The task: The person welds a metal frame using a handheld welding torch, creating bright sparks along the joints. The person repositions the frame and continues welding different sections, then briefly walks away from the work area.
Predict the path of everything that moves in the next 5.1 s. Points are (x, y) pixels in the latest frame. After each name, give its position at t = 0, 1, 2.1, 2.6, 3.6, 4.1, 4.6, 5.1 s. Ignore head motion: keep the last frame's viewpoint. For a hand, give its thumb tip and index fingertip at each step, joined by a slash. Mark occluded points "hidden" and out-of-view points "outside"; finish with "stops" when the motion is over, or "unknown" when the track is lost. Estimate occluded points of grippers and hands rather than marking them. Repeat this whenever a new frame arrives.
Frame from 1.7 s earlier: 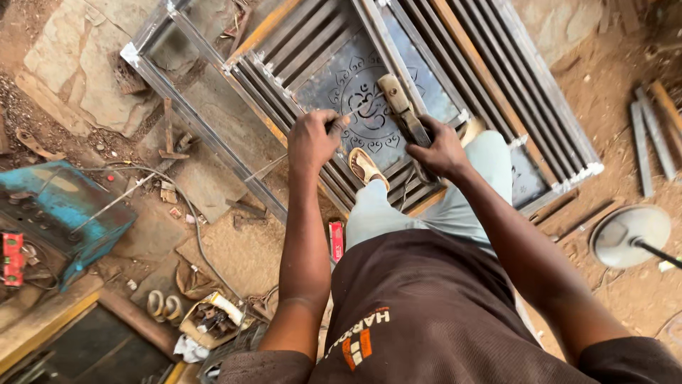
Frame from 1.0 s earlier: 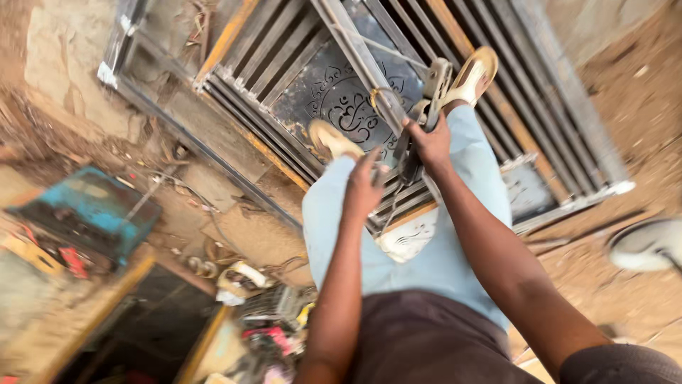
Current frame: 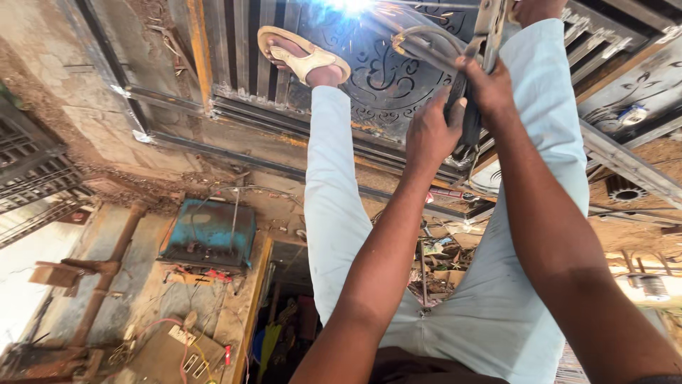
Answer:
welding electrode holder with rod: (482, 59) (489, 39) (488, 19) (483, 16) outside outside outside outside
small dark metal piece: (455, 96) (458, 75) (456, 66) (450, 63) (372, 36) (357, 22) (354, 9) outside
left hand: (464, 99)/(452, 86) (472, 74)/(457, 62) (469, 65)/(456, 56) (463, 66)/(450, 57) (380, 41)/(370, 23) (365, 24)/(356, 11) (367, 18)/outside outside
right hand: (463, 61)/(469, 56) (460, 39)/(478, 32) (454, 34)/(477, 22) (449, 33)/(476, 16) outside outside outside outside

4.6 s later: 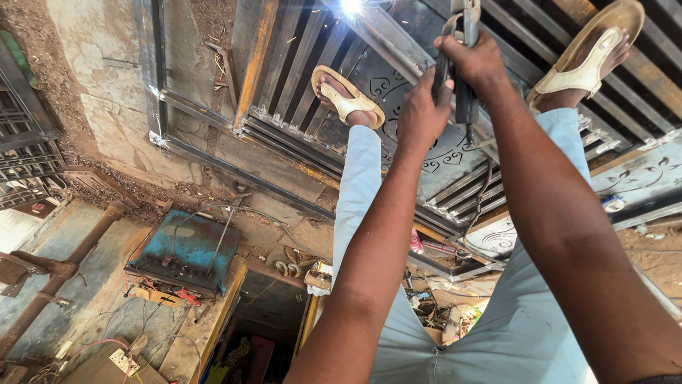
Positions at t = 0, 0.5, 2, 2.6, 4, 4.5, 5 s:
welding electrode holder with rod: (469, 45) (479, 34) (485, 25) (484, 24) outside outside outside
small dark metal piece: (441, 73) (454, 57) (458, 42) (457, 43) (412, 32) (399, 9) outside
left hand: (452, 82)/(442, 65) (462, 63)/(452, 52) (469, 49)/(453, 39) (468, 48)/(459, 45) (422, 34)/(411, 18) (401, 25)/(390, 9) (409, 13)/outside
right hand: (442, 43)/(453, 42) (454, 30)/(462, 40) (457, 13)/(467, 21) (454, 14)/(468, 21) outside outside outside

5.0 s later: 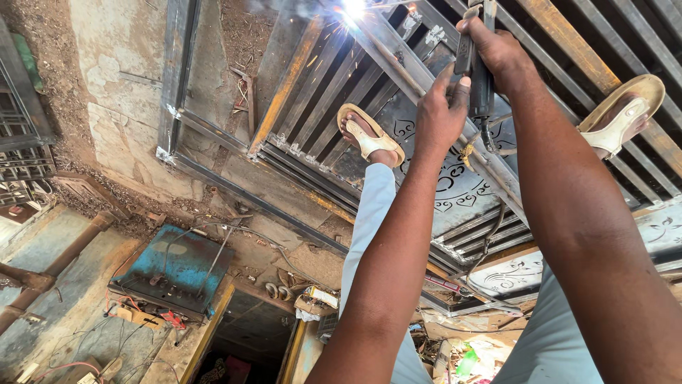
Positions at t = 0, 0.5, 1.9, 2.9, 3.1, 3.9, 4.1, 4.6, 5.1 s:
welding electrode holder with rod: (482, 45) (481, 47) (495, 41) (494, 42) (484, 40) outside outside outside outside
small dark metal piece: (462, 62) (461, 64) (480, 41) (475, 43) (461, 51) (319, 16) outside outside outside
left hand: (469, 79)/(456, 63) (469, 80)/(457, 69) (484, 60)/(478, 58) (481, 64)/(470, 50) (465, 64)/(463, 60) (320, 13)/(317, 1) outside outside outside
right hand: (462, 28)/(464, 46) (462, 30)/(470, 48) (475, 11)/(476, 34) (467, 13)/(470, 35) (457, 21)/(468, 35) outside outside outside outside

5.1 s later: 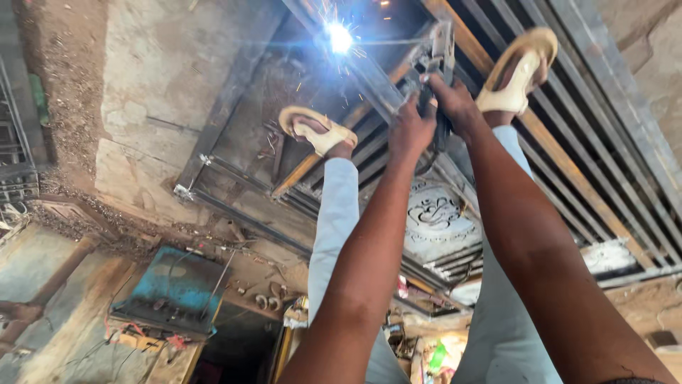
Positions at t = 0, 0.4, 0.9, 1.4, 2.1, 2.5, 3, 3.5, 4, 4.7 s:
welding electrode holder with rod: (442, 77) (441, 72) (441, 66) (440, 66) (440, 65) (440, 67) (439, 66) (434, 68) (442, 64) (447, 52)
small dark metal piece: (424, 101) (423, 92) (421, 91) (421, 91) (418, 91) (418, 92) (417, 89) (414, 92) (428, 80) (428, 62)
left hand: (434, 98)/(416, 89) (432, 95)/(415, 85) (434, 90)/(415, 84) (435, 88)/(421, 88) (433, 89)/(415, 85) (431, 89)/(415, 86) (431, 86)/(414, 83) (427, 90)/(409, 86) (443, 77)/(427, 76) (444, 58)/(429, 58)
right hand: (426, 79)/(430, 78) (423, 73)/(433, 70) (422, 70)/(437, 68) (421, 71)/(432, 67) (417, 74)/(432, 65) (416, 73)/(430, 65) (415, 71)/(432, 64) (411, 75)/(426, 67) (428, 62)/(432, 67) (426, 44)/(439, 48)

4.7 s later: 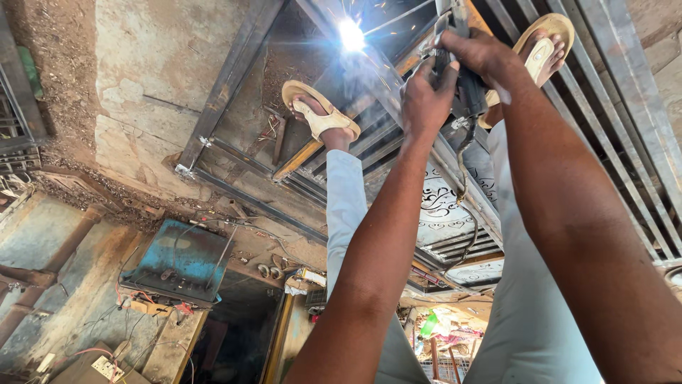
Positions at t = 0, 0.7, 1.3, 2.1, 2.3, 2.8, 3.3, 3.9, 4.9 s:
welding electrode holder with rod: (460, 51) (405, 17) (422, 34) (419, 28) stops
small dark metal piece: (439, 66) (373, 49) (405, 23) (401, 20) stops
left hand: (456, 64)/(440, 61) (387, 49)/(378, 44) (418, 29)/(405, 22) (414, 30)/(400, 25) (413, 30)/(400, 25) (412, 31)/(399, 23) stops
right hand: (438, 45)/(452, 44) (387, 20)/(408, 0) outside/(405, 15) outside outside outside (386, 0)/outside outside/(400, 1) (383, 1)/outside

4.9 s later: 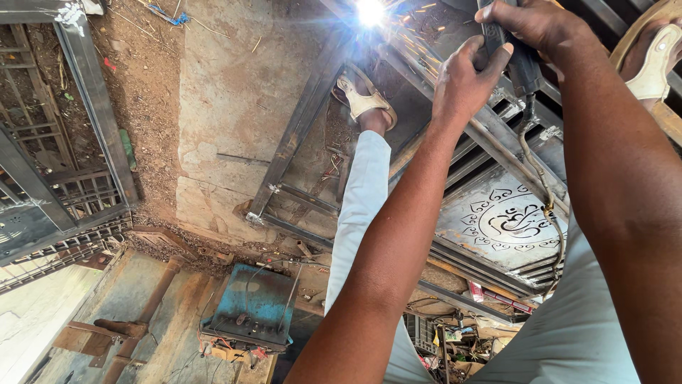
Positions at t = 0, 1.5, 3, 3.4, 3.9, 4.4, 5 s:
welding electrode holder with rod: (521, 48) (427, 35) (410, 31) (414, 30) outside (269, 98) (288, 69)
small dark metal piece: (492, 41) (418, 57) (387, 28) (389, 25) (368, 81) (342, 152) (354, 163)
left hand: (512, 48)/(486, 42) (426, 67)/(417, 46) (400, 33)/(389, 20) (403, 29)/(391, 12) (378, 71)/(361, 55) (339, 143)/(339, 134) (355, 153)/(356, 149)
right hand: (481, 25)/(485, 16) (425, 23)/(440, 6) (386, 1)/(398, 9) outside/(396, 13) (346, 58)/outside (323, 117)/(292, 86) (344, 105)/(317, 97)

